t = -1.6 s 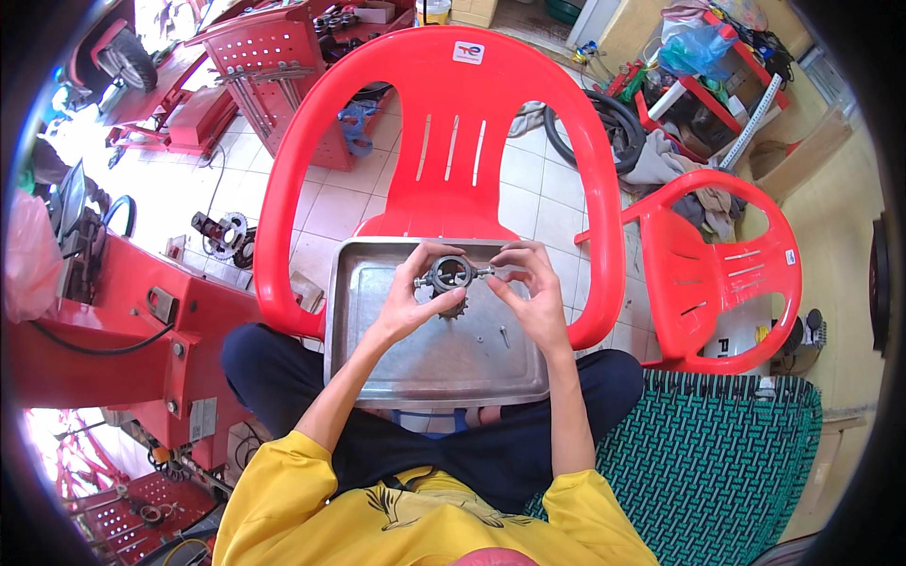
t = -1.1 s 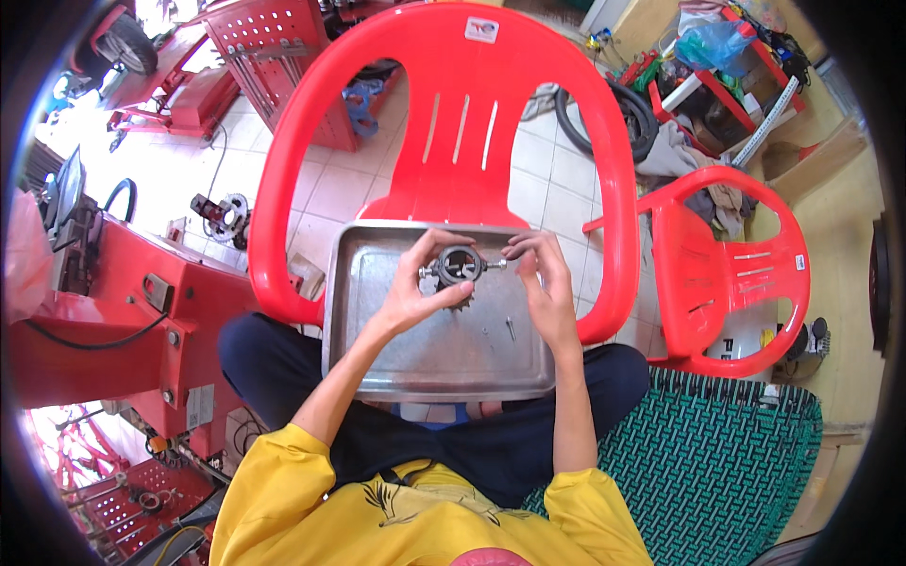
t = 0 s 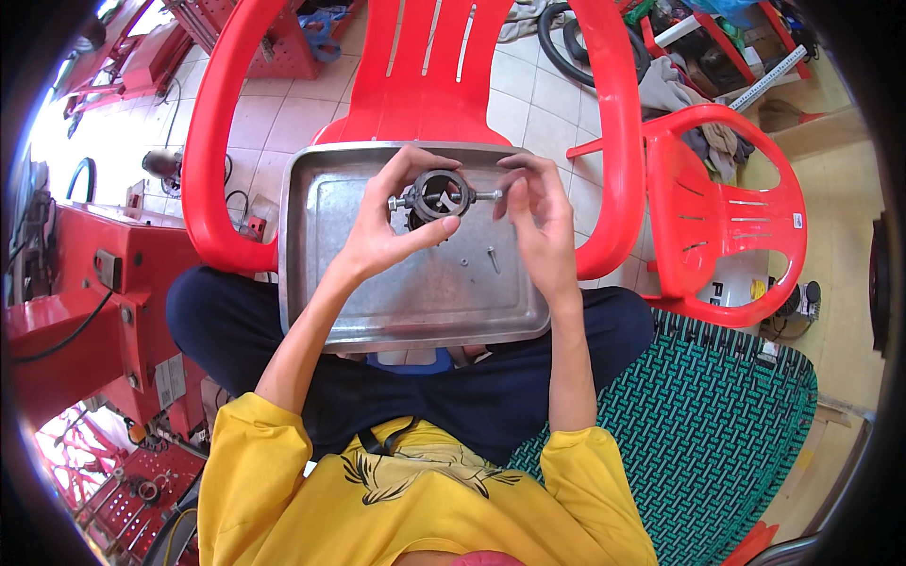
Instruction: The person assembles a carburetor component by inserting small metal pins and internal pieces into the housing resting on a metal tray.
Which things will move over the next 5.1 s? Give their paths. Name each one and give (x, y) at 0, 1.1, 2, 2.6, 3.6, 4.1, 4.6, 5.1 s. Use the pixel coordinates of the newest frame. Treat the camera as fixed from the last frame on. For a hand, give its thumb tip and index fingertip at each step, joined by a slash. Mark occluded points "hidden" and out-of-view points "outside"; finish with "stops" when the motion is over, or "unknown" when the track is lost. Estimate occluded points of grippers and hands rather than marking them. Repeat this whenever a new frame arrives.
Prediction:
dark cylindrical metal housing: (440, 197) (451, 209) (449, 202) (449, 210) (467, 225) (465, 215) stops
silver hex bolt: (488, 195) (487, 208) (488, 198) hidden (499, 201) (500, 181) stops
silver hex bolt with nut: (402, 202) (413, 214) (411, 210) (411, 218) (438, 250) (440, 245) (447, 243) (449, 245)
left hand: (456, 226)/(451, 168) (465, 238)/(457, 179) (464, 234)/(459, 173) (462, 239)/(457, 177) (487, 260)/(466, 193) (487, 252)/(461, 188) (489, 247)/(467, 185) (491, 249)/(471, 187)
right hand: (489, 193)/(505, 165) (491, 192)/(495, 175) (490, 189)/(493, 170) (485, 191)/(481, 207) (498, 175)/(492, 192) (509, 178)/(496, 159) (504, 174)/(496, 153) (515, 176)/(504, 157)

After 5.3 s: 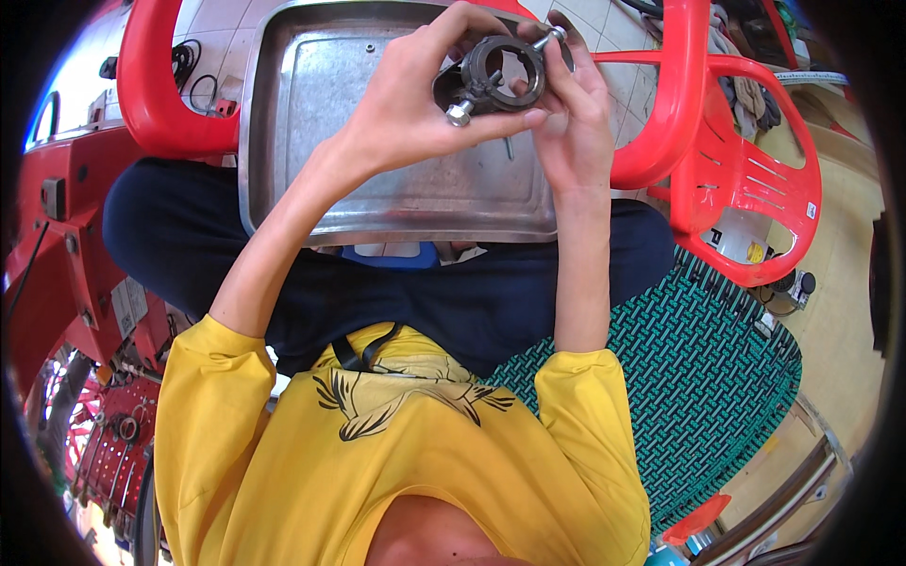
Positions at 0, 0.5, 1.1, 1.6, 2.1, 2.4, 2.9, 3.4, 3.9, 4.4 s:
silver hex bolt with nut: (464, 109) (465, 117) (463, 112) (461, 111) (466, 118) (459, 116) (463, 125) (464, 127) (464, 122) hidden
right hand: (563, 42)/(544, 20) (566, 44)/(524, 40) (567, 46)/(535, 24) (564, 42)/(532, 21) (554, 43)/(518, 39) (544, 27)/(514, 13) (537, 34)/(528, 16) (553, 39)/(534, 15) (560, 37)/(543, 15) (559, 40)/(544, 12)

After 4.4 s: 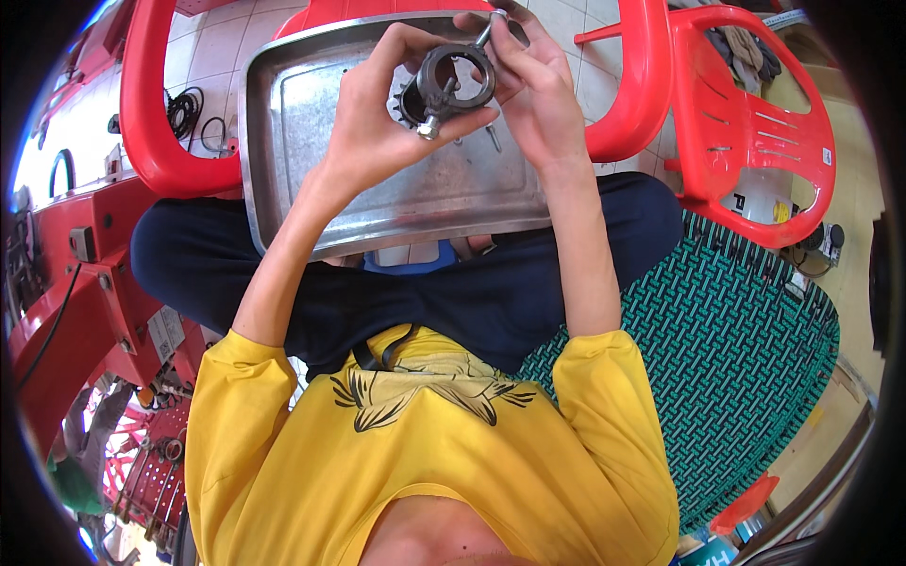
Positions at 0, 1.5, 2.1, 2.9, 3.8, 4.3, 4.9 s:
dark cylindrical metal housing: hidden (462, 91) (453, 83) (379, 62) (403, 70) (396, 77) (401, 63)
silver hex bolt: (488, 30) (497, 39) (480, 60) (459, 88) hidden hidden hidden
silver hex bolt with nut: hidden (440, 134) (432, 126) (398, 107) (456, 68) (444, 70) (450, 53)
right hand: (499, 24)/(485, 1) (524, 12)/(487, 18) (467, 49)/(459, 27) (443, 62)/(465, 63) (440, 82)/(465, 70) (442, 70)/(454, 84) (449, 63)/(451, 59)

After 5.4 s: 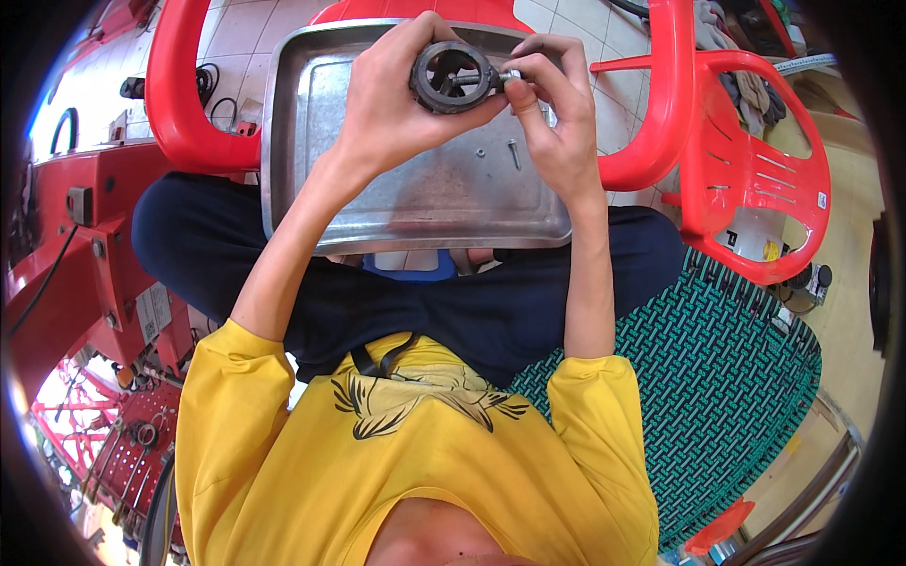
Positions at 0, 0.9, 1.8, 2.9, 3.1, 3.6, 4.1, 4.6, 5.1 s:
left hand: (493, 98)/(460, 59) (496, 123)/(463, 68) (499, 134)/(456, 77) (496, 128)/(457, 75) (504, 128)/(452, 73) (501, 121)/(460, 71) (499, 120)/(456, 72) (506, 114)/(460, 68) (509, 124)/(464, 69)

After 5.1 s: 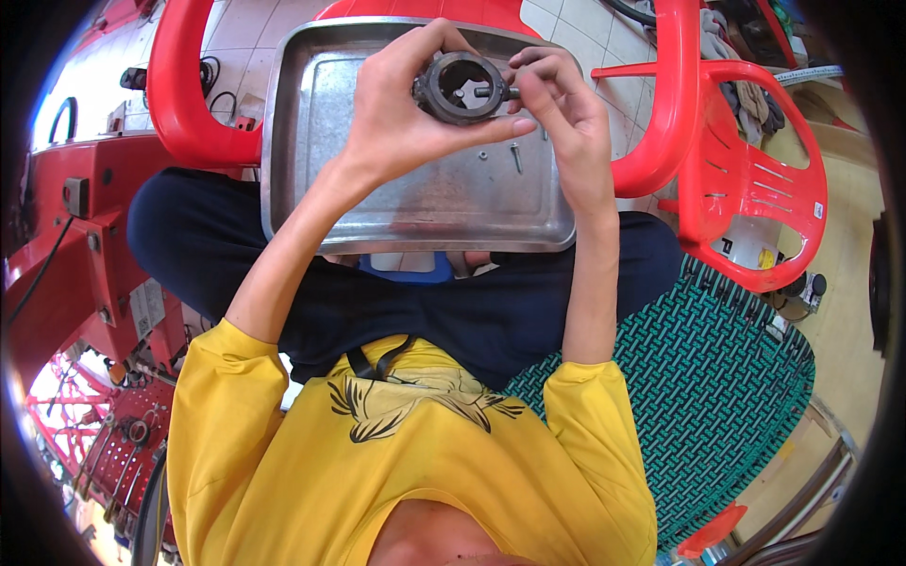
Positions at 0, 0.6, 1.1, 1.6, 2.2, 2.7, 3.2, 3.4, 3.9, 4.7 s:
dark cylindrical metal housing: (462, 88) (468, 85) (477, 85) (480, 89) (492, 109) (483, 90) (471, 80) (466, 75) (476, 87) (471, 84)
silver hex bolt with nut: (511, 93) (518, 87) (524, 91) (533, 94) (535, 116) (528, 95) (531, 84) (529, 79) (526, 92) (532, 89)
left hand: (516, 128)/(473, 71) (514, 124)/(476, 70) (514, 130)/(486, 71) (509, 129)/(488, 73) (511, 140)/(491, 85) (515, 125)/(491, 72) (507, 114)/(481, 65) (501, 110)/(477, 63) (510, 117)/(490, 65) (508, 116)/(487, 65)
right hand: (518, 82)/(510, 78) (527, 76)/(531, 51) (526, 76)/(513, 72) (529, 76)/(513, 77) (553, 70)/(523, 98) (537, 69)/(517, 86) (526, 73)/(522, 64) (510, 77)/(522, 56) (517, 78)/(532, 67) (520, 76)/(520, 84)

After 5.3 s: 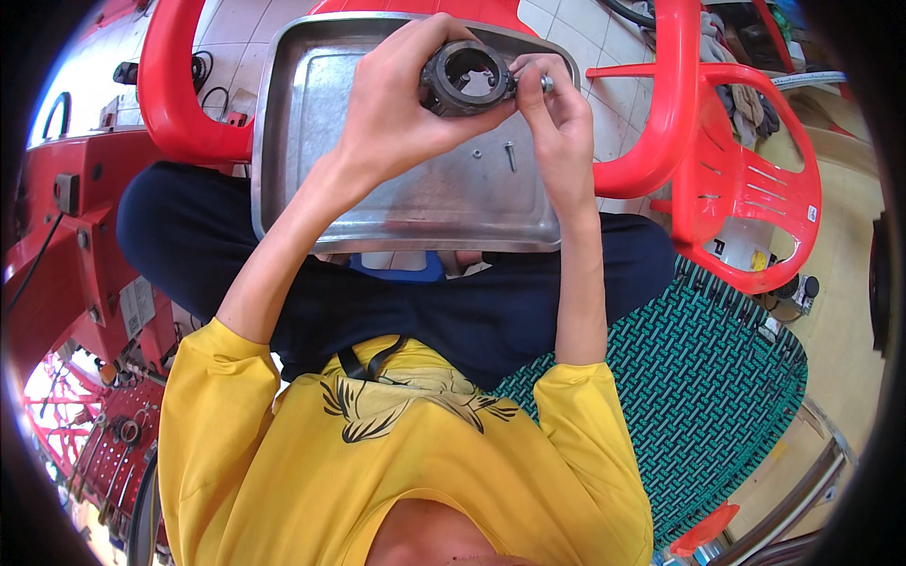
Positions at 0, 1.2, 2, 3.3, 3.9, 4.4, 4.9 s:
dark cylindrical metal housing: (467, 78) (482, 88) (480, 91) (493, 99) (501, 104) (495, 99) (481, 88)
silver hex bolt with nut: (531, 83) (534, 98) (540, 87) (545, 81) (547, 92) (552, 84) (529, 57)
left hand: (498, 105)/(473, 57) (505, 117)/(481, 63) (510, 125)/(478, 69) (516, 126)/(483, 67) (511, 130)/(483, 71) (510, 126)/(481, 67) (505, 110)/(456, 56)
right hand: (508, 78)/(508, 80) (526, 80)/(511, 95) (536, 75)/(526, 76) (548, 69)/(527, 76) (561, 61)/(530, 88) (546, 82)/(525, 71) (551, 70)/(505, 60)

